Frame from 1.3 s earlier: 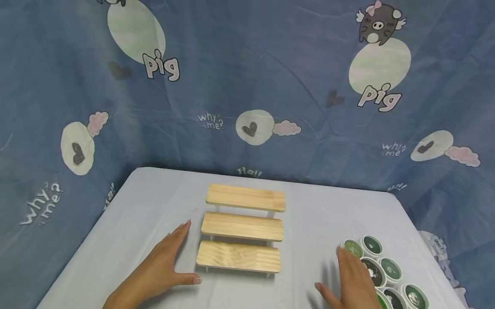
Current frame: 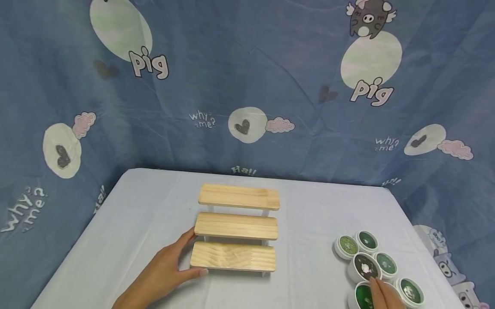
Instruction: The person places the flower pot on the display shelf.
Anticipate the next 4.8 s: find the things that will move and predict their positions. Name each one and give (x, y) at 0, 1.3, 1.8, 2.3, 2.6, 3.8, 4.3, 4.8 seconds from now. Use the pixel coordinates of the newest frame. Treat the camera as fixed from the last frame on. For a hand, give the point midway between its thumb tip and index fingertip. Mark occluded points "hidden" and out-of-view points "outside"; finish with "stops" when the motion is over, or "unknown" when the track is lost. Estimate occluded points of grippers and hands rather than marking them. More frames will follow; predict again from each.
large white pot with bright green filling: (362, 297) hidden hidden (362, 291) (355, 282) (305, 234) (283, 204) (251, 192)

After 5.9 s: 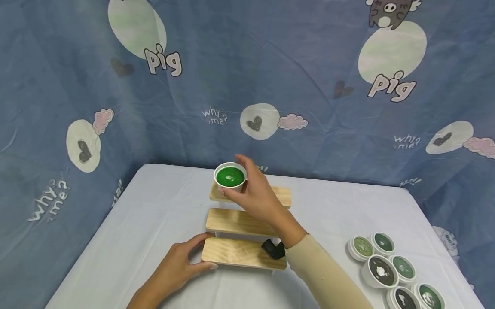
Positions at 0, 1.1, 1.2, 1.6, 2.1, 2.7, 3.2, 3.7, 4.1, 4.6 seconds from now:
right hand: (222, 173) (218, 177) (217, 177) (216, 178) (223, 177) (242, 181) (250, 191) (265, 197) (287, 202) (307, 212)

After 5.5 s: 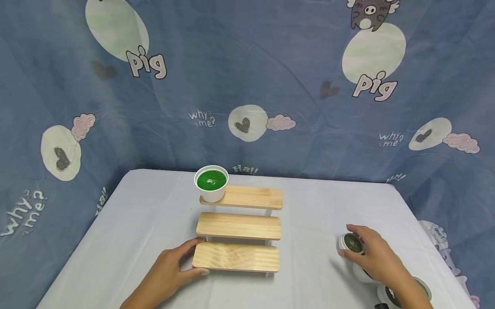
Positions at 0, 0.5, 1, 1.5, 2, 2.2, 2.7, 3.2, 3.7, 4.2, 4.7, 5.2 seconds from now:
small white pot with olive green filling: (352, 245) (352, 245) (347, 244) (346, 244) (347, 244) (346, 243) (344, 238) (333, 224) (318, 216) (293, 205) (274, 195) (256, 189)
right hand: (335, 237) (336, 238) (334, 241) (334, 241) (333, 240) (333, 239) (330, 234) (319, 222) (304, 214) (282, 203) (264, 195) (247, 189)

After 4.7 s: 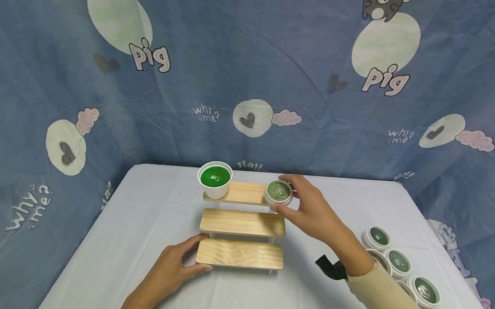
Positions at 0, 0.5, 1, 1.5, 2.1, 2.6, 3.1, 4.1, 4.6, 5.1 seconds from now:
small white pot with olive green filling: (278, 193) (261, 187) (251, 186) stops
right hand: (268, 193) (251, 186) (242, 185) (240, 184) (242, 185) (242, 185) (243, 185) (281, 201) (310, 220) (343, 238)

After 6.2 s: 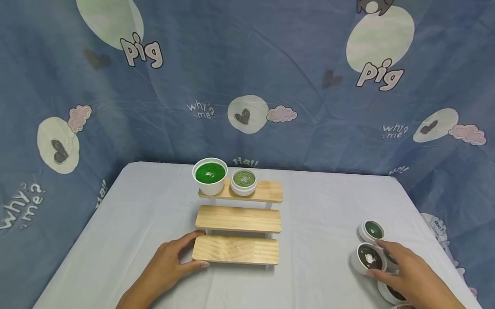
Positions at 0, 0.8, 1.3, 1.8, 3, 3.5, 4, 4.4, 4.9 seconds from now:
small white pot with gray-green filling: (391, 256) (391, 256) (392, 254) (392, 254) (353, 215) (317, 197) (291, 183) (277, 183) (274, 182)
right hand: (362, 254) (379, 251) (379, 251) (380, 251) (340, 210) (307, 194) (281, 182) (269, 182) (266, 181)

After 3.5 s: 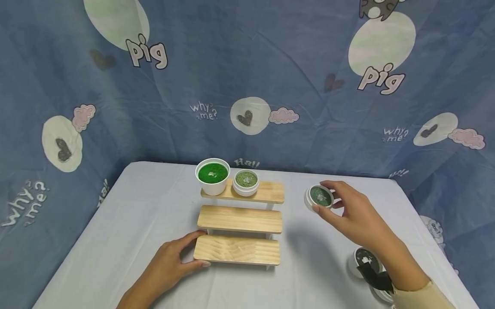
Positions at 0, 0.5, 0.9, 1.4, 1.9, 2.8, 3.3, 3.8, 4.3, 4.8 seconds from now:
small white pot with gray-green filling: (319, 197) (293, 184) (280, 184) stops
right hand: (309, 195) (284, 183) (271, 182) (269, 182) (269, 182) (305, 202) (337, 223) (356, 238) (378, 253) (378, 272)

